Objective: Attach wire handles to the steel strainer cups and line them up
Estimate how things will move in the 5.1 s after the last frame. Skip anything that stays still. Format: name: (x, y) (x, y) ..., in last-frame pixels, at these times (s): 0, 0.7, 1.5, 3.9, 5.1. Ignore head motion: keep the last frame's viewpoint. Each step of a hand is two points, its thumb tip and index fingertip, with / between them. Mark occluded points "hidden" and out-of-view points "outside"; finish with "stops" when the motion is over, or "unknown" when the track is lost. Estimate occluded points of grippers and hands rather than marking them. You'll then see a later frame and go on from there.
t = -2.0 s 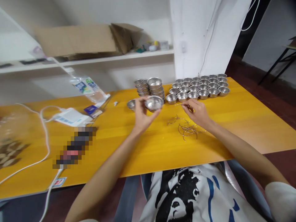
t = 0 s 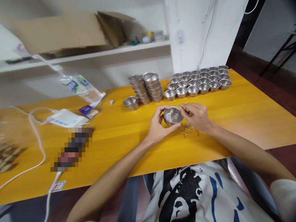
steel strainer cup: (173, 116) (170, 119) (170, 121) (225, 91) (225, 91)
curved wire handle: (179, 108) (171, 117) (171, 121) hidden hidden
left hand: (181, 124)/(172, 110) (180, 128)/(174, 113) (178, 131)/(175, 118) (171, 118)/(173, 114) (134, 101)/(127, 102)
right hand: (180, 108)/(177, 110) (172, 116)/(173, 117) (170, 124)/(177, 126) (235, 83)/(232, 91) (176, 106)/(172, 106)

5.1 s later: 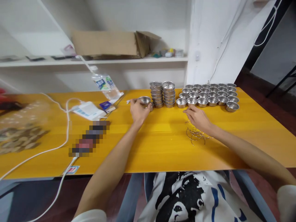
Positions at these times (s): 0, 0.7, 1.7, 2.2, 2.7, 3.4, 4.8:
steel strainer cup: (145, 101) (193, 121) (192, 122) (191, 125) (190, 127) (186, 127) (223, 106)
curved wire handle: (186, 112) (194, 116) (191, 119) (191, 119) (189, 124) hidden hidden
left hand: (150, 104)/(145, 104) (194, 133)/(185, 114) (194, 133)/(184, 116) (192, 134)/(191, 121) (191, 134)/(192, 123) (190, 134)/(190, 125) (185, 128)/(185, 111)
right hand: (188, 113)/(183, 113) (195, 116)/(193, 117) (194, 117)/(191, 120) (193, 117)/(191, 120) (190, 123)/(187, 123) (185, 128)/(190, 128) (228, 104)/(227, 103)

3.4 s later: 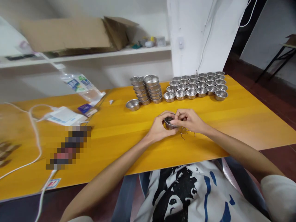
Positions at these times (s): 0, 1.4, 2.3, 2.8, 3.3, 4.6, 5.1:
steel strainer cup: (170, 123) (211, 96) stops
steel strainer cup: (133, 105) (133, 105) (133, 105) (133, 104) (160, 112) (173, 118) (174, 119)
left hand: (178, 129)/(177, 119) (174, 123)/(171, 105) (162, 111)/(163, 104) (139, 107)/(137, 110) (164, 116)/(158, 117) (177, 129)/(171, 109) (179, 128)/(172, 111)
right hand: (169, 124)/(177, 123) (216, 93)/(216, 92) (215, 88)/(216, 87) (187, 116)/(183, 109) (183, 118)/(180, 115) (180, 109)/(180, 113) (179, 110)/(178, 114)

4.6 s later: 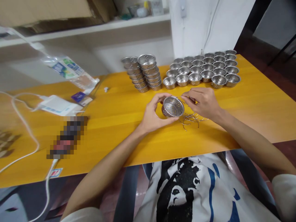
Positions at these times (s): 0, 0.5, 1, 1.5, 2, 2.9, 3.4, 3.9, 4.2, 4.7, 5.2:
steel strainer cup: (173, 107) (175, 109) (177, 113) (170, 110) (169, 114) (196, 87) (207, 84) stops
steel strainer cup: (130, 61) (130, 61) (130, 61) (130, 61) (130, 61) (130, 61) (130, 61) (130, 61) (130, 61) (130, 63) (139, 80)
curved wire handle: (181, 99) (179, 100) (177, 104) hidden hidden hidden hidden hidden hidden hidden hidden
left hand: (179, 120)/(171, 97) (180, 119)/(172, 99) (178, 122)/(178, 107) (177, 120)/(172, 106) (179, 124)/(173, 111) (175, 110)/(169, 90) (170, 108)/(167, 96) (169, 108)/(168, 97) (151, 95)/(149, 85) (135, 68)/(129, 66) (149, 87)/(133, 78)
right hand: (182, 97)/(181, 101) (180, 98)/(179, 103) (175, 97)/(173, 101) (170, 110)/(176, 108) (169, 115)/(179, 114) (200, 87)/(201, 85) (213, 81)/(213, 80) (214, 80)/(212, 79) (197, 90)/(194, 90) (179, 107)/(173, 107) (176, 111)/(177, 112)

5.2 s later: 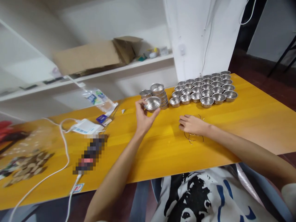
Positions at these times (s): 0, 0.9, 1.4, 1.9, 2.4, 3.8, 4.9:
steel strainer cup: (152, 104) (178, 125) (180, 125) (181, 127) (181, 127) (181, 129) (177, 130)
left hand: (159, 108)/(148, 102) (184, 134)/(175, 117) (186, 135)/(177, 117) (187, 136)/(178, 118) (188, 136)/(179, 119) (187, 135)/(184, 124) (187, 139)/(182, 128)
right hand: (182, 126)/(183, 127) (183, 117)/(181, 118) (183, 117)/(181, 119) (184, 117)/(182, 120) (185, 116)/(184, 119) (179, 121)/(178, 124) (177, 132)/(185, 130)

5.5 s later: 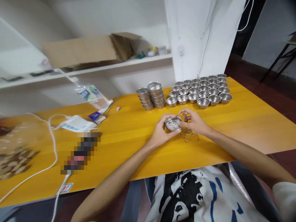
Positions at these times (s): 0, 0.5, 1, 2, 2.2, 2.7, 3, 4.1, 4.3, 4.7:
steel strainer cup: (173, 124) (189, 108) (191, 105) stops
steel strainer cup: (142, 92) (142, 92) (142, 92) (142, 92) (142, 92) (137, 93) (138, 98) (180, 128) (181, 126) (175, 124)
curved wire handle: hidden hidden hidden hidden hidden hidden (181, 116) (179, 119) (179, 121) hidden
left hand: (182, 131)/(176, 119) (175, 125)/(172, 112) (174, 126)/(175, 117) (146, 107)/(140, 98) (145, 100)/(140, 94) (143, 95)/(136, 96) (148, 102)/(138, 100) (184, 134)/(180, 124) (185, 133)/(181, 123) (184, 131)/(178, 122)
right hand: (176, 123)/(179, 117) (192, 104)/(192, 104) (195, 100)/(194, 102) (187, 113)/(185, 113) (186, 132)/(180, 131) (184, 127)/(181, 129) (184, 117)/(177, 114) (179, 117)/(178, 118) (178, 117)/(177, 120) (176, 123)/(175, 123)

